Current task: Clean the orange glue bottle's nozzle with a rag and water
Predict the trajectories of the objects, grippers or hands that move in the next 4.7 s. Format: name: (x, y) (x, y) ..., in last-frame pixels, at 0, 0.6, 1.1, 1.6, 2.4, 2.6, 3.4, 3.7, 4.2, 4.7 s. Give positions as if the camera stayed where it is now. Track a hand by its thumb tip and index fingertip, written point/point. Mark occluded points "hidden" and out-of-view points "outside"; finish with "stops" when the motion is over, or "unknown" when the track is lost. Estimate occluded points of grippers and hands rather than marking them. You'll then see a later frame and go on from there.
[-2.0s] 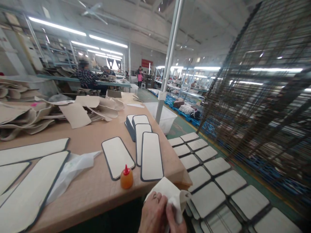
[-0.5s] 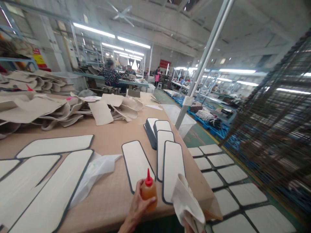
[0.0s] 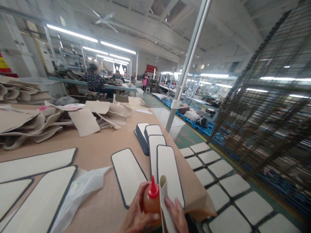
orange glue bottle with red nozzle: (153, 203) (150, 204) (150, 212) outside outside outside outside outside outside outside
white rag: hidden (164, 209) (165, 206) outside outside (192, 220) outside (202, 232) outside outside
left hand: (159, 217)/(153, 187) (160, 218)/(154, 190) (162, 224)/(154, 193) outside/(165, 208) outside/(178, 208) outside/(177, 205) outside/(177, 203) outside/(169, 197) outside/(148, 182) outside/(155, 182)

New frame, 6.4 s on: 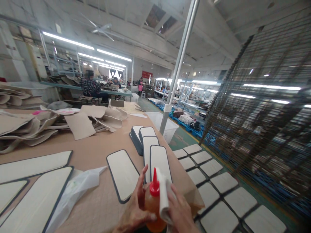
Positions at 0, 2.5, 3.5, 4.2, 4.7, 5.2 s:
orange glue bottle with red nozzle: (155, 205) (160, 205) (156, 212) (155, 211) (156, 205) (160, 206)
white rag: hidden (171, 199) (169, 199) (179, 194) (185, 192) (179, 192)
left hand: (153, 219)/(144, 167) (156, 220)/(148, 164) outside/(148, 166) outside/(150, 167) (148, 229)/(148, 164) (153, 229)/(153, 166)

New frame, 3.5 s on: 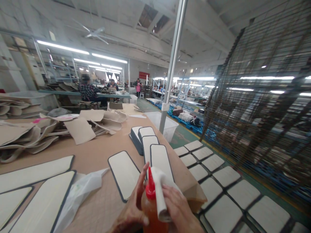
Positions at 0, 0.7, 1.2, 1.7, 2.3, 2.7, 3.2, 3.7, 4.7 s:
orange glue bottle with red nozzle: (154, 207) (152, 206) (154, 200) (157, 201) (164, 209) (162, 215) (165, 218) (163, 214) (166, 219)
white rag: (164, 193) (174, 188) (181, 186) (175, 186) (179, 193) (181, 192) (186, 211) (169, 187) (186, 197)
left hand: (143, 228)/(146, 165) (148, 227)/(148, 165) (144, 222)/(145, 163) (150, 222)/(150, 164) outside/(155, 169) outside/(153, 171) outside/(153, 172) outside/(151, 169) outside/(152, 173)

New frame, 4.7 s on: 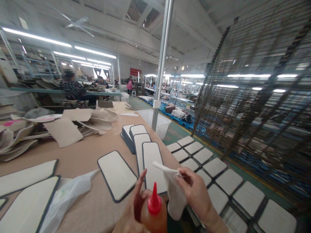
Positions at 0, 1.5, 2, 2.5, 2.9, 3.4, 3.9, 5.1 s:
orange glue bottle with red nozzle: (154, 214) (160, 199) (158, 198) (160, 205) (157, 193) (156, 200) (152, 200) (151, 202)
white rag: (174, 190) (177, 192) (169, 203) (181, 198) (169, 200) (168, 195) (175, 192) (165, 207)
left hand: outside/(141, 170) (168, 204)/(142, 168) (166, 211)/(144, 172) (162, 214)/(145, 169) (165, 201)/(143, 170) (159, 209)/(142, 166) (146, 213)/(144, 166) (155, 213)/(136, 170)
right hand: (176, 176)/(175, 176) (175, 197)/(175, 188) (170, 199)/(169, 196) (184, 183)/(186, 186) (168, 192)/(168, 193) (169, 192)/(165, 191) (181, 186)/(178, 178) (164, 197)/(163, 197)

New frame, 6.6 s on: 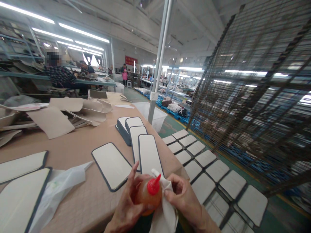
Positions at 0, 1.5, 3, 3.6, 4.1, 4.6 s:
orange glue bottle with red nozzle: (150, 195) (142, 197) (145, 194) (146, 187) (144, 192) (147, 201)
white rag: (164, 204) (155, 177) (158, 199) (162, 202) (159, 184) (159, 181)
left hand: (153, 204)/(136, 163) (139, 203)/(136, 163) (150, 200)/(132, 168) (150, 195)/(134, 168) (145, 199)/(131, 163) (144, 214)/(138, 167)
right hand: (163, 193)/(168, 191) (162, 203)/(152, 188) (163, 191)/(158, 194) (164, 191)/(166, 188) (165, 188)/(160, 179) (162, 188)/(155, 192)

